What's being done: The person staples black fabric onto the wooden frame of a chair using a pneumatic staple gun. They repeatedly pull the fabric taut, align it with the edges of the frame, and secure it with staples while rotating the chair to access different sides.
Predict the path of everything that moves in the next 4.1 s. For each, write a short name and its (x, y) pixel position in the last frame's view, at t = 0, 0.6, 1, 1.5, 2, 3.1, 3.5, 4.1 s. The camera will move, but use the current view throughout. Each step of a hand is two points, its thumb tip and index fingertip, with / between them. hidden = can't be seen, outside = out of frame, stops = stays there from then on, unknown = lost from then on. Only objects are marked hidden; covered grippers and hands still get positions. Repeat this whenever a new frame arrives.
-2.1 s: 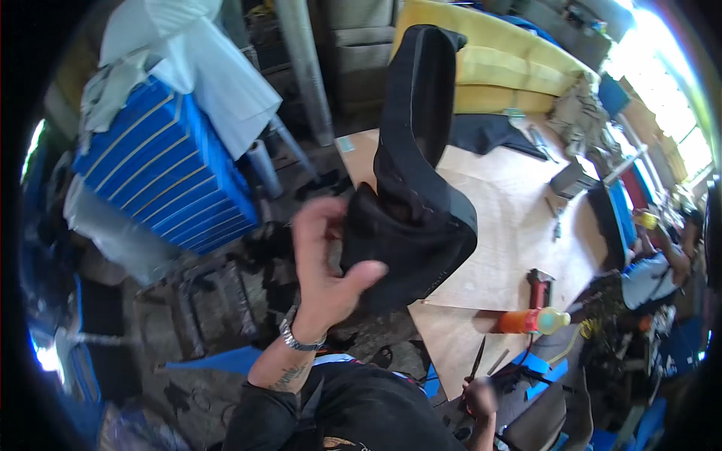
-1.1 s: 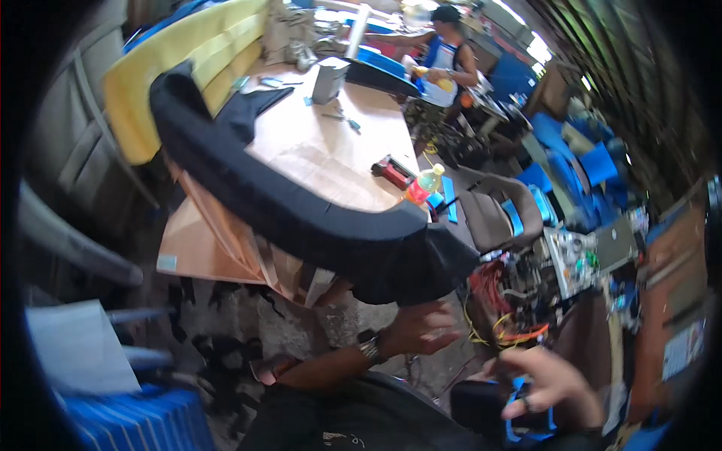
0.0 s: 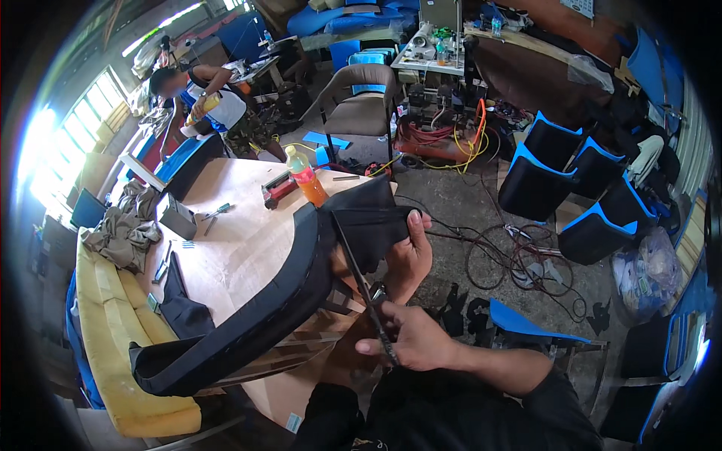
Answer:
black-handled scissors: (370, 302) (390, 262) (353, 146) (286, 166) (308, 181) (317, 211) (321, 223) (339, 243)
black fabric offcut: (370, 220) (382, 219) (386, 201) (349, 192) (354, 184) (365, 259) (356, 239) (399, 248)
left hand: (413, 213)/(425, 223) (430, 206)/(434, 207) (413, 152)/(410, 140) (380, 129)/(375, 126) (411, 106)/(398, 95) (367, 236)/(379, 261) (355, 235)/(361, 228) (383, 215)/(386, 215)
right hand: (360, 347)/(373, 326) (393, 334)/(424, 324) (459, 149)/(416, 113) (367, 146)/(312, 131) (343, 162)/(302, 127) (325, 183)/(303, 180) (332, 207)/(309, 194) (339, 237)/(322, 226)

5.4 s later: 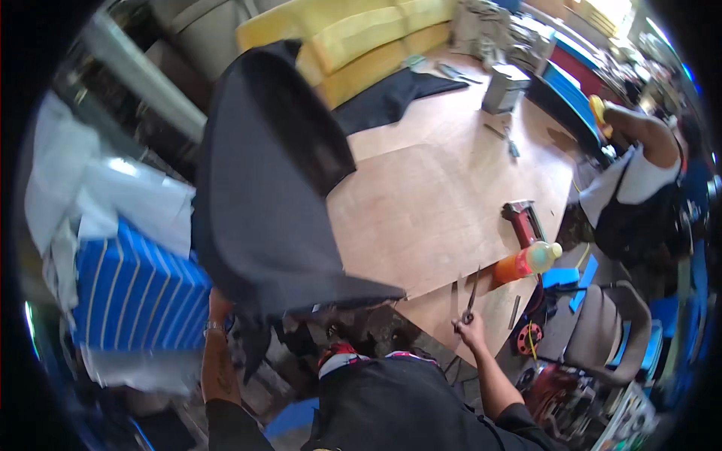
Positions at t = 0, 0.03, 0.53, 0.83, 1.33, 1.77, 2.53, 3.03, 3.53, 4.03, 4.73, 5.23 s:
wooden chair frame with black fabric: (305, 214) (304, 209) (309, 209) (300, 214) (299, 202) (289, 247) (298, 247) (414, 157) (421, 148) (396, 163) (349, 193) (345, 161)
black-handled scissors: (466, 307) (465, 298) (499, 208) (500, 188) stops
left hand: (229, 292)/(231, 299) (227, 283)/(229, 289) (171, 83)/(214, 78) (233, 91)/(224, 72) (249, 67)/(254, 68) (171, 144)/(186, 128) (168, 204)/(166, 186) (508, 75)/(447, 18) (556, 107)/(493, 48) (503, 155)/(486, 94) (270, 104)/(283, 93) (262, 124)/(265, 107)
right hand: (454, 322)/(461, 320) (454, 312)/(460, 310) (485, 217)/(486, 219) (488, 196)/(491, 199) (419, 313)/(417, 308) (444, 303)/(441, 290) (441, 275)/(429, 262) (399, 241)/(391, 239) (452, 231)/(449, 229) (417, 261)/(412, 263) (609, 274)/(584, 254) (476, 358)/(463, 335)

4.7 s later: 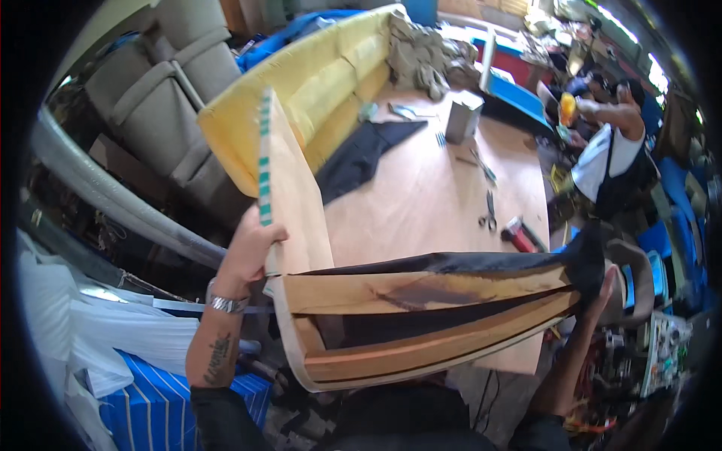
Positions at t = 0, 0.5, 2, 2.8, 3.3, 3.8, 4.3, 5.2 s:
wooden chair frame with black fabric: (395, 293) (381, 266) (442, 284) (440, 233) (418, 219) (418, 219) (420, 243) (414, 231)
red pneumatic staple gun: (522, 237) (522, 237) (522, 237) (522, 237) (521, 237) (542, 249) (508, 424) (383, 379)
left hand: (285, 228)/(287, 207) (268, 243)/(261, 221) (312, 367)/(323, 364) (350, 319)/(353, 316) (370, 334)/(357, 341) (407, 340)/(399, 332) (409, 333)/(431, 329) (402, 312)/(409, 311)
right hand: (614, 267)/(590, 258) (532, 369)/(514, 357) (557, 348)/(567, 324) (538, 325)/(549, 321) (533, 257)/(538, 246) (542, 265)/(545, 247) (495, 419)/(495, 423) (366, 378)/(376, 377)

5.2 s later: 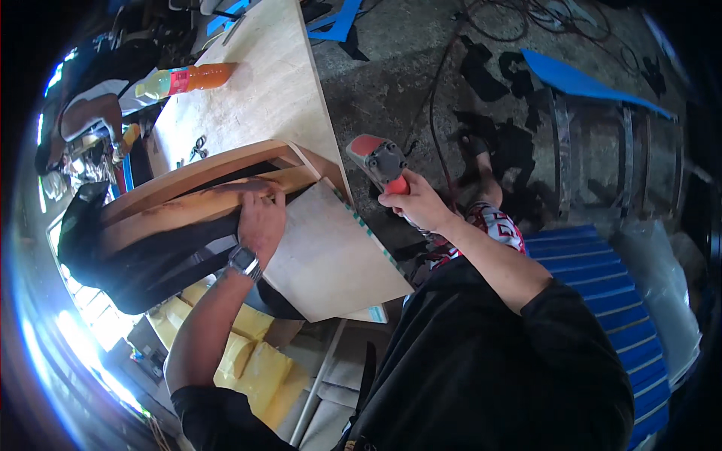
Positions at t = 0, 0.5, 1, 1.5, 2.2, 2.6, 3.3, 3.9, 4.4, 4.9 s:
wooden chair frame with black fabric: (220, 231) (210, 212) (199, 211) (199, 212) (197, 216) (200, 222) (190, 221) (185, 232) stops
red pneumatic staple gun: (384, 169) (375, 208) (342, 225) (338, 212) (325, 204) (338, 207) (310, 191) (311, 193) (297, 195) (274, 187)
left hand: (274, 207)/(272, 198) (283, 201)/(273, 190) (292, 180)/(282, 178) (290, 175)/(279, 170) (288, 164)/(271, 164) (265, 186)/(252, 180) (262, 170)/(249, 164) (225, 184)/(208, 184) (223, 172)/(213, 179) (223, 166)/(213, 172)
right hand: (382, 202)/(379, 184) (372, 224)/(373, 221) (341, 227)/(347, 237) (335, 213)/(341, 222) (322, 206)/(328, 212) (335, 203)/(337, 209) (306, 202)/(309, 204) (308, 195)/(311, 198) (294, 201)/(302, 206) (271, 199)/(281, 201)

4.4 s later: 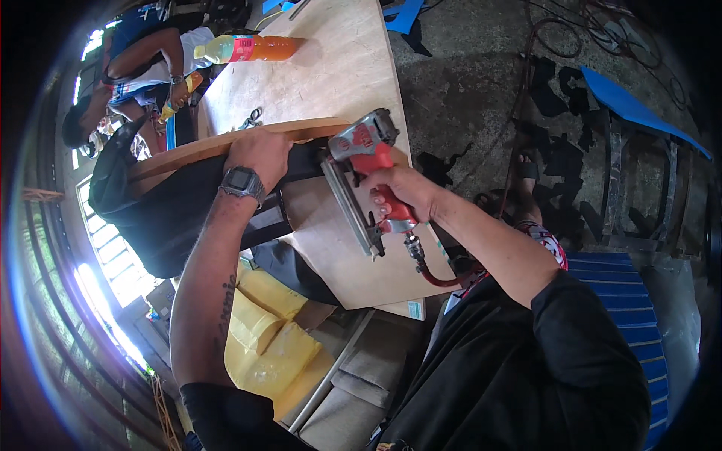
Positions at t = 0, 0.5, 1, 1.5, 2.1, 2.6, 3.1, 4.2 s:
wooden chair frame with black fabric: (231, 203) (233, 198) (214, 202) (214, 202) (185, 210) (161, 222) (169, 194) (184, 210)
red pneumatic staple gun: (367, 178) (346, 166) (368, 77) (373, 81) (303, 101) (303, 101) (303, 101) (334, 82)
left hand: (289, 144)/(275, 150) (290, 137)/(277, 142) (370, 239)/(322, 222) (146, 275)/(149, 267) (100, 202)/(120, 197) (109, 211)/(122, 206) (113, 204)/(121, 209) (126, 158)/(125, 162)
right hand: (365, 184)/(371, 190) (343, 177)/(353, 181) (388, 92)/(360, 58) (367, 96)/(355, 87) (110, 158)/(127, 165) (106, 209)/(114, 206) (106, 160)/(122, 145) (382, 90)/(349, 73)

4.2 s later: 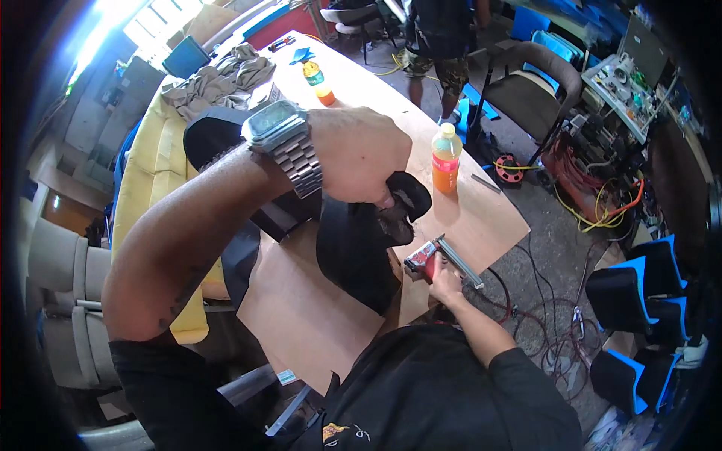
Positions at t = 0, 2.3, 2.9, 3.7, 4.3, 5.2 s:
wooden chair frame with black fabric: (316, 231) (312, 229) (311, 232) (305, 234) (320, 251) (315, 240)
red pneumatic staple gun: (437, 262) (489, 221) (487, 200) (510, 244) (453, 386) (405, 379)
left hand: (387, 194)/(372, 167) (372, 244)/(357, 233) (367, 242)/(375, 229) (412, 278)/(411, 241) (381, 297)/(380, 274) (372, 276)/(367, 263)
right hand: (437, 281)/(441, 251) (471, 255)/(451, 229) (451, 238)/(440, 225) (507, 248)/(507, 247) (430, 376)/(432, 377) (380, 357)/(379, 359)

